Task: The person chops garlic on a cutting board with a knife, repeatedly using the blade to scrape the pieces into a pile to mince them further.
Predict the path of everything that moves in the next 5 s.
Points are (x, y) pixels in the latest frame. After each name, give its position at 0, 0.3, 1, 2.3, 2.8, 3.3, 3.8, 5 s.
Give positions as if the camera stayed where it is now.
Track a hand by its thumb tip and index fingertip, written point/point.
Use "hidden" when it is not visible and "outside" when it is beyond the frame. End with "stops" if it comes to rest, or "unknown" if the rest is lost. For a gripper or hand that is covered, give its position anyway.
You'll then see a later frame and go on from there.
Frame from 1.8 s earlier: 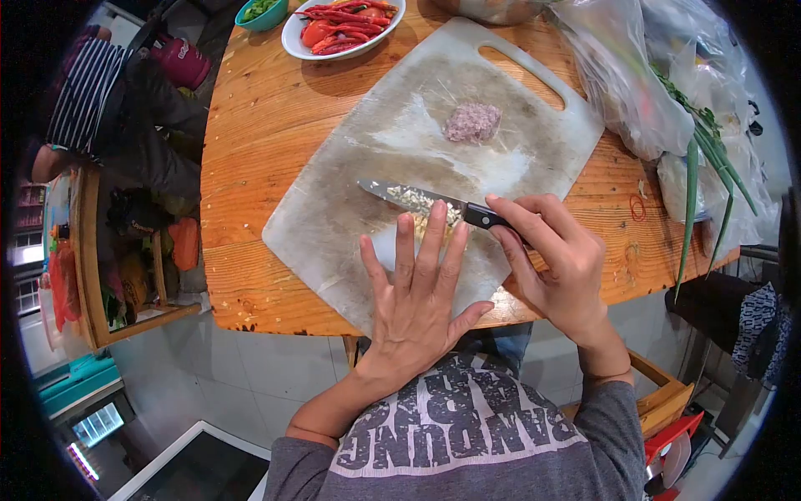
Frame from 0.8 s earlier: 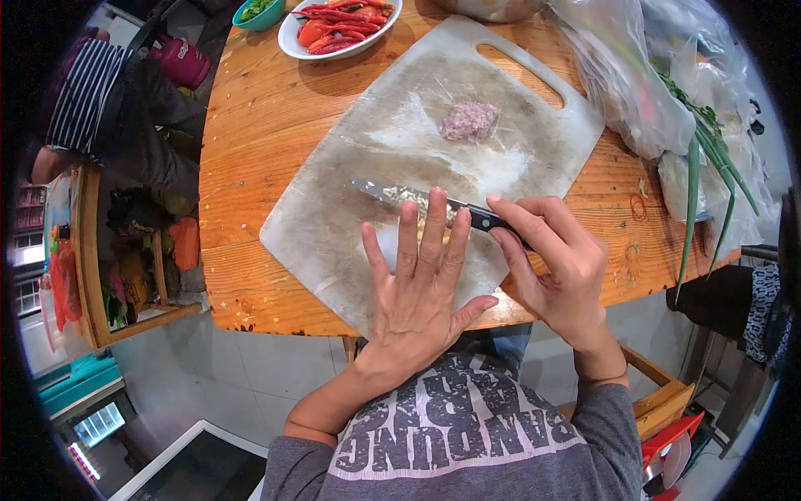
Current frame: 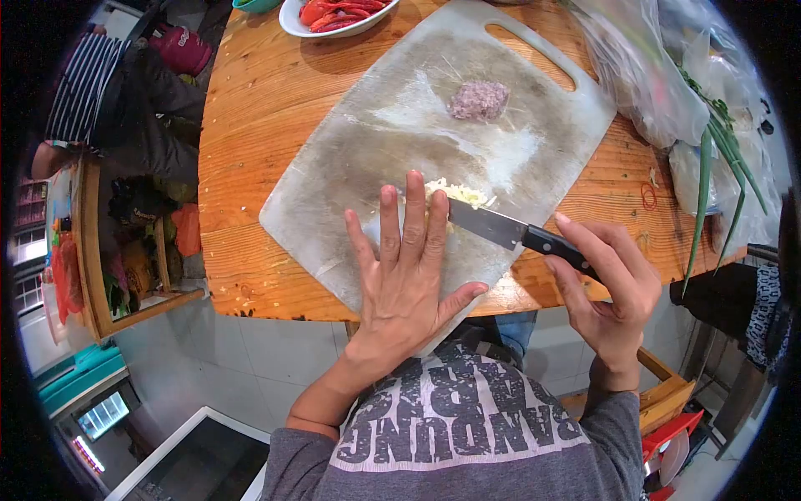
black-handled kitchen knife: (501, 228) (553, 238) (523, 203) (496, 227) (532, 227) (559, 239) (508, 241) (509, 180)
left hand: (487, 290)/(437, 188) (485, 285)/(432, 186) (424, 208)/(429, 198) (448, 242)/(488, 210) (412, 252)/(451, 190) (418, 216)/(438, 185) (407, 187)/(411, 183) (366, 243)/(381, 198)
right hand: (552, 259)/(561, 217) (591, 269)/(613, 230) (568, 242)/(568, 215) (540, 257)/(524, 237) (582, 262)/(573, 247) (595, 266)/(598, 243) (551, 264)/(551, 238) (570, 206)/(560, 181)

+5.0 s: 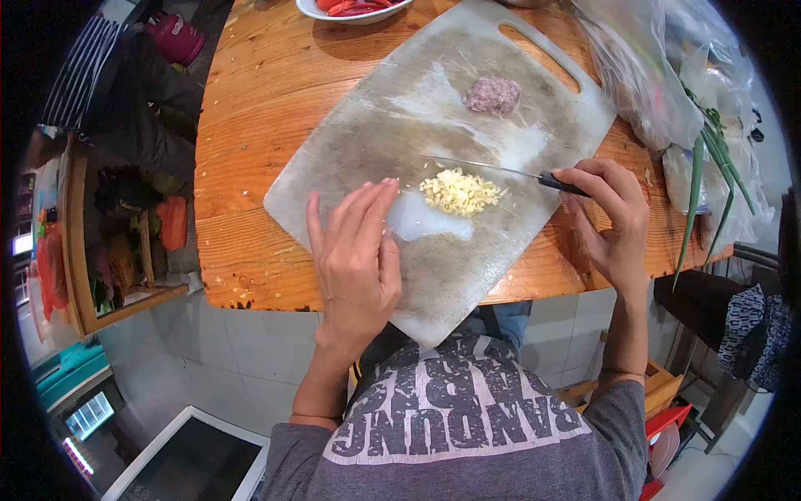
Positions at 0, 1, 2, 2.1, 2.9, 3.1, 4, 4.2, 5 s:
black-handled kitchen knife: (517, 173) (500, 196) (500, 193) (499, 192) (541, 206) (518, 234) (476, 209) (464, 219) (469, 210)
left hand: (376, 231)/(393, 184) (377, 218)/(386, 165) (398, 177)/(439, 115) (390, 172)/(430, 112) (362, 201)/(387, 132) (362, 201)/(388, 132) (384, 227)/(398, 159) (385, 230)/(391, 166) (383, 226)/(388, 155)
right hand: (573, 199)/(566, 175) (536, 247)/(539, 212) (541, 238)/(535, 203) (542, 239)/(537, 203) (586, 228)/(576, 201) (574, 251)/(559, 226) (528, 256)/(517, 215) (515, 269)/(498, 226) (522, 252)/(498, 213)

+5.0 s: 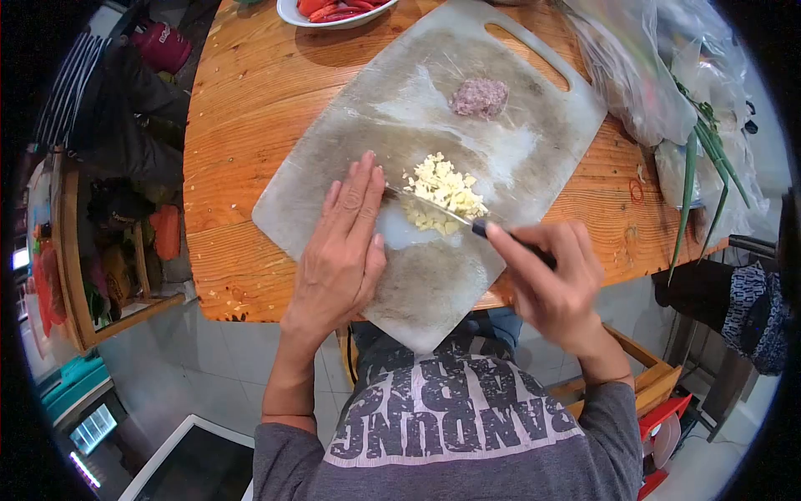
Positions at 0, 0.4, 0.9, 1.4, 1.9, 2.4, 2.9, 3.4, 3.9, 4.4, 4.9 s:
black-handled kitchen knife: (457, 217) (458, 230) (458, 223) (466, 202) (471, 199) (474, 225) (471, 213) (471, 199) (473, 196) (474, 202) (469, 221)
left hand: (371, 235)/(374, 164) (373, 242)/(387, 171) (370, 239)/(379, 165) (374, 240)/(383, 163) (378, 242)/(384, 165) (386, 245)/(394, 169) unknown
right hand: (512, 256)/(486, 219) (511, 290)/(484, 255) (510, 273)/(491, 232) (521, 248)/(503, 212) (532, 233)/(509, 197) (527, 267)/(511, 232) (521, 248)/(506, 215) (523, 235)/(508, 206) (527, 233)/(510, 205) (522, 235)/(504, 200) (516, 262)/(500, 230)

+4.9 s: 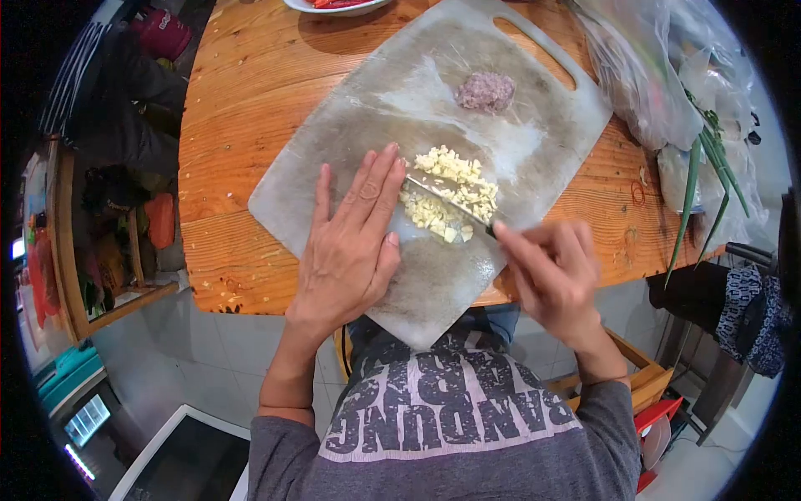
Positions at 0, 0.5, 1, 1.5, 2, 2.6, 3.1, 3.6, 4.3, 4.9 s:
black-handled kitchen knife: (472, 217) (466, 235) (469, 218) (479, 204) (477, 208) (483, 193) (487, 189) (470, 196) (467, 214) (465, 210)
right hand: (518, 260)/(504, 227) (504, 297)/(487, 254) (510, 260)/(495, 230) (522, 238)/(512, 207) (517, 244)/(510, 211) (531, 215)/(511, 182) (530, 217)/(518, 188) (519, 237)/(505, 205) (502, 249)/(488, 215) (509, 259)/(508, 229)

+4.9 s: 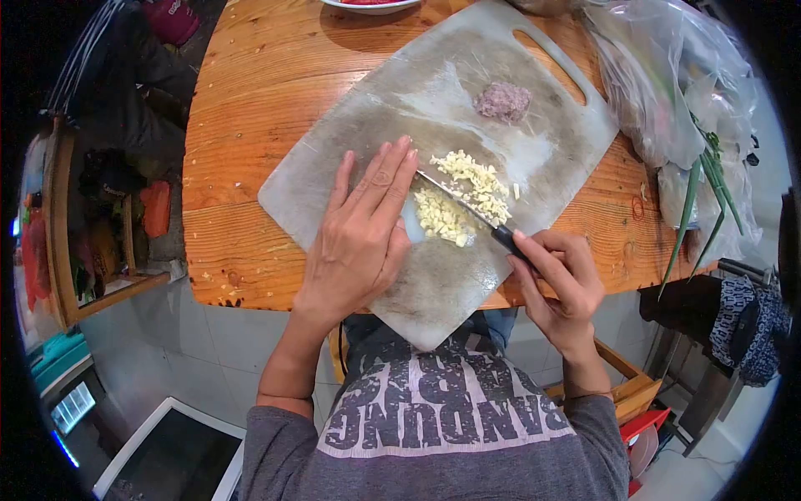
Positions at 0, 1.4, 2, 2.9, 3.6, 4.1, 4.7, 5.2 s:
black-handled kitchen knife: (477, 214) (470, 206) (459, 222) (476, 190) (466, 215) (484, 204) (490, 181) (486, 192)
left hand: (388, 224)/(413, 152) (383, 219)/(394, 146) (382, 219)/(399, 147) (387, 220)/(405, 147) unknown
right hand: (516, 264)/(518, 235) (526, 254)/(509, 219) (500, 280)/(490, 249) (532, 252)/(520, 213) (511, 279)/(499, 243) (535, 255)/(529, 218) (550, 225)/(538, 186) (534, 245)/(526, 202)

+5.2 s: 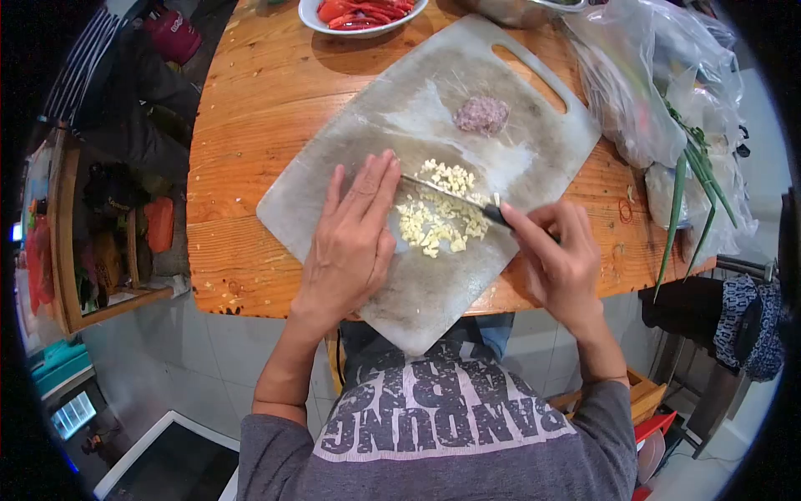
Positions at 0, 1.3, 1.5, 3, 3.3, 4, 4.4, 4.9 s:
black-handled kitchen knife: (468, 202) (477, 200) (475, 206) (462, 224) (469, 211) (467, 219) (457, 214) (465, 205)
left hand: (374, 223)/(390, 156) (374, 229)/(401, 163) (372, 229)/(401, 162) (366, 234)/(392, 175) (369, 230)/(395, 168) (372, 235)/(394, 174) stops
right hand: (519, 251)/(506, 209) (525, 234)/(511, 198) (523, 243)/(510, 205) (499, 256)/(488, 221) (512, 240)/(498, 207) (511, 256)/(494, 223) (507, 253)/(490, 225) (511, 236)/(494, 210)

